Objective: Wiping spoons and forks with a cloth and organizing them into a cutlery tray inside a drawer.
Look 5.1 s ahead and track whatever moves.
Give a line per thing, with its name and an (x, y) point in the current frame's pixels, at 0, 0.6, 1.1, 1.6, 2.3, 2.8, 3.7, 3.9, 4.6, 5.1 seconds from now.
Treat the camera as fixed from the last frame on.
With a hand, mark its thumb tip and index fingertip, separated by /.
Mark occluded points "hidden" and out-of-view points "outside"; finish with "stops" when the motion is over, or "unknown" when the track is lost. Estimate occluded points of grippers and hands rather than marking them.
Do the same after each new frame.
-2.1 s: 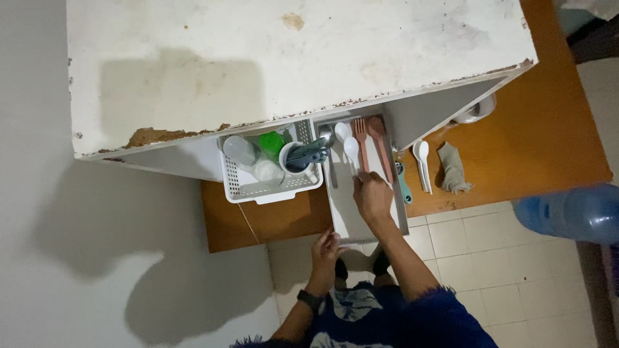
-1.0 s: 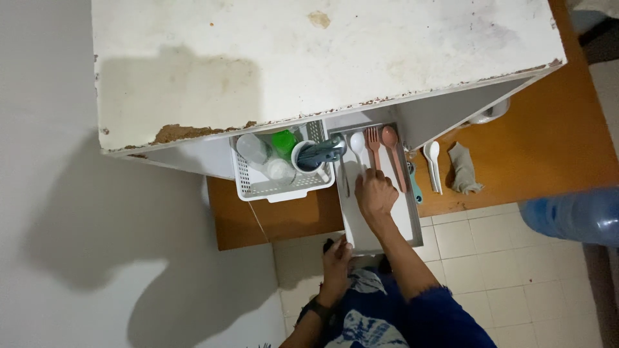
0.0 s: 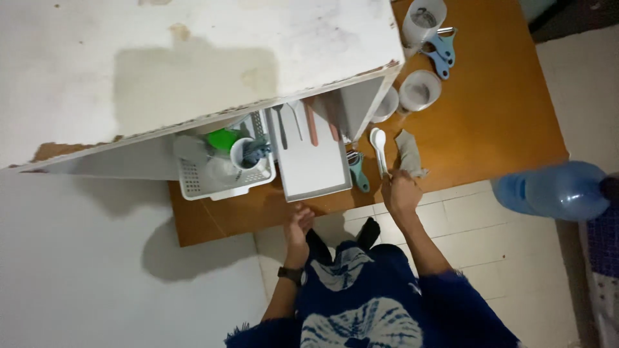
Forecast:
small grey cloth: (409, 154) (409, 154) (409, 154) (410, 150) (386, 226) (370, 244) (359, 243) (358, 253) (360, 250) (359, 215)
white plastic spoon: (380, 151) (385, 147) (383, 179) (380, 188) (360, 219) (352, 244) hidden hidden hidden hidden
left hand: (297, 212)/(303, 206) (372, 213)/(374, 209) (380, 181)/(382, 186) (376, 190)/(379, 203) (368, 211)/(366, 204) (361, 244)/(359, 236) (345, 241)/(352, 246) (349, 250)/(349, 257) (347, 256)/(352, 250) (358, 239)/(359, 243)
right hand: (384, 173)/(388, 172) (384, 161)/(388, 163) (387, 202)/(389, 195) (408, 169)/(413, 164) (389, 244)/(390, 238) (369, 253)/(376, 219) (368, 259)/(366, 250) (374, 246)/(371, 229) (366, 251)/(367, 252) (379, 222)/(369, 230)

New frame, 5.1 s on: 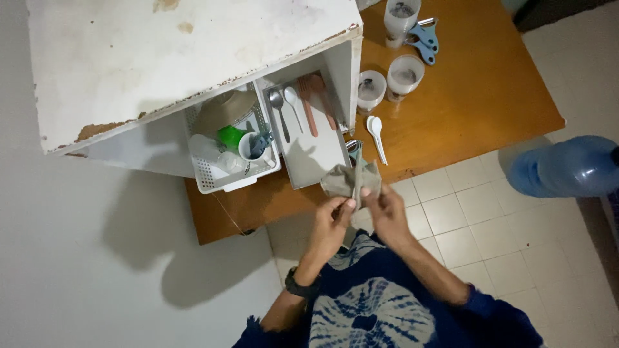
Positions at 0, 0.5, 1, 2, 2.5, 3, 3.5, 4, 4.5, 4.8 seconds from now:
small grey cloth: (352, 182) (368, 187) (356, 198) (361, 189) (361, 198) (352, 211) (401, 153) (409, 145) stops
white plastic spoon: hidden (366, 183) (343, 191) hidden hidden (344, 186) (334, 189) (357, 188) (351, 173) (343, 167)
left hand: (353, 203)/(355, 208) (358, 213)/(364, 214) (340, 193)/(341, 190) (351, 204)/(355, 204) (354, 210)/(356, 213) (344, 190)/(352, 183) (332, 187)/(336, 184) (354, 185)/(356, 184) (328, 183)/(327, 179) (293, 189)/(291, 183)
right hand: (370, 185)/(363, 196) (393, 180)/(376, 188) (355, 203)/(349, 205) (374, 196)/(363, 189) (372, 205)/(362, 194) (357, 209)/(352, 200) (404, 159)/(407, 154) (388, 177)/(389, 173) (358, 193)/(361, 190) (347, 190)/(352, 187)

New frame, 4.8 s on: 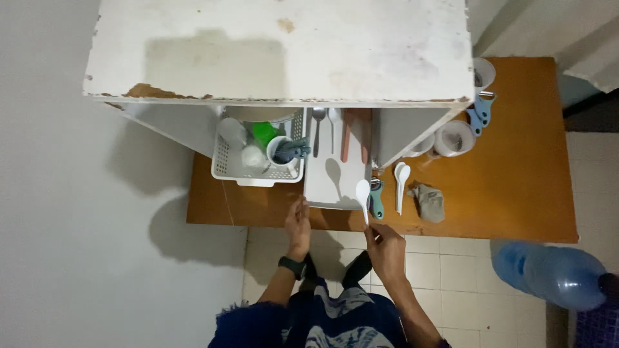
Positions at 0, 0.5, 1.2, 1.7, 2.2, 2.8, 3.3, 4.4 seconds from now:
grey rectangular cutlery tray: (338, 157) (336, 162) (340, 188) (341, 188) (335, 161) (341, 150) stops
small grey cloth: (428, 202) (428, 202) (428, 202) (428, 202) (428, 202) (428, 202) (428, 202) (427, 187)
white plastic spoon: (365, 201) (342, 181) (331, 154) (329, 152) (333, 123) stops
white plastic spoon: hidden hidden hidden hidden hidden (405, 173) (404, 173) (381, 204)
left hand: (307, 206)/(305, 198) (304, 201)/(306, 194) (309, 240)/(309, 231) (307, 240)/(307, 231) (305, 204)/(305, 198) (328, 223)/(331, 222) (380, 224)/(381, 222) (387, 204)/(388, 207)
right hand: (365, 228)/(370, 226) (342, 206)/(348, 204) (329, 173)/(334, 179) (327, 174)/(334, 182) (341, 218)/(344, 219) (405, 199)/(407, 194) (402, 184)/(406, 182) (429, 196)/(434, 194)

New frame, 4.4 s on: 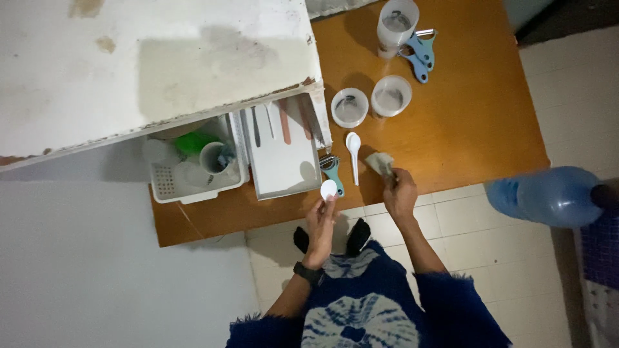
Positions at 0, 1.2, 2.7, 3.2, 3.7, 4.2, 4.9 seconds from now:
small grey cloth: (382, 165) (310, 276) (294, 265) (305, 262) (318, 236) (323, 240) (299, 259)
white plastic spoon: (328, 199) (292, 250) hidden hidden hidden hidden (287, 244)
left hand: (332, 199)/(339, 198) (302, 257)/(290, 254) (289, 261)/(291, 258) (290, 265)/(288, 265) (299, 257)/(304, 261) (294, 257)/(291, 251) (280, 243)/(275, 243)
right hand: (386, 175)/(391, 171) (299, 285)/(298, 263) (304, 270)/(290, 257) (320, 272)/(301, 259) (320, 238)/(311, 240) (327, 238)/(318, 238) (295, 261)/(296, 252)

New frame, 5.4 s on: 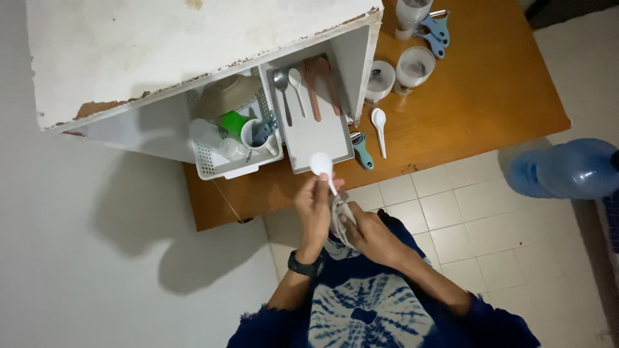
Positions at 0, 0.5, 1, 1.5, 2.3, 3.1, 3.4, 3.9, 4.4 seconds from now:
grey rectangular cutlery tray: (311, 114) (311, 114) (311, 114) (311, 114) (311, 114) (311, 114) (311, 114) (311, 114) (314, 127)
small grey cloth: (341, 218) (353, 188) (357, 195) (373, 170) (365, 199) (412, 146) stops
white plastic spoon: (328, 178) (337, 180) (347, 181) (356, 183) (353, 162) (362, 180) (358, 172) (340, 156) (324, 137)
left hand: (323, 176)/(333, 174) (347, 193)/(350, 192) (348, 201)/(348, 199) (353, 185)/(354, 191) (348, 163)/(351, 159) (358, 176)/(364, 177) (355, 172)/(359, 171) (297, 170)/(297, 170) (294, 170)/(301, 170)
right hand: (345, 222)/(346, 214) (367, 191)/(357, 176) (359, 200)/(360, 198) (376, 171)/(377, 164) (371, 204)/(374, 199) (401, 163)/(400, 159) (369, 193)/(369, 185) (344, 177)/(349, 172) (324, 156)/(328, 154)

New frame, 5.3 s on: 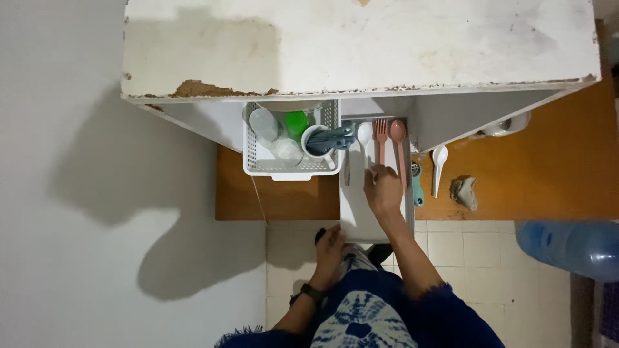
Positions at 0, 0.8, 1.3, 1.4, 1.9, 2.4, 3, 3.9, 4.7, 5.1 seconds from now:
grey rectangular cutlery tray: (377, 181) (381, 146) stops
small grey cloth: (464, 192) (464, 192) (464, 192) (464, 192) (464, 192) (464, 192) (455, 203) (436, 263) (439, 261) (427, 271)
white plastic spoon: (366, 145) (370, 116) stops
white plastic spoon: (438, 167) (438, 167) (438, 167) (439, 165) (439, 169) (441, 199) (427, 210) (421, 239) hidden hidden
left hand: (342, 231)/(345, 225) (338, 197)/(341, 190) (411, 227)/(413, 225) (418, 227)/(419, 224) (424, 227)/(422, 225) (444, 200)/(442, 199) (442, 211)/(435, 212) (430, 249)/(426, 244) (416, 257)/(415, 259) (420, 262)/(417, 259)
right hand: (369, 172)/(372, 171) (429, 211)/(428, 212) (436, 180)/(440, 178) (437, 181)/(440, 177) (437, 183)/(439, 176) (446, 217)/(448, 215) (460, 212)/(465, 206) (438, 265)/(446, 241) (447, 265)/(448, 245) (435, 266)/(430, 261)

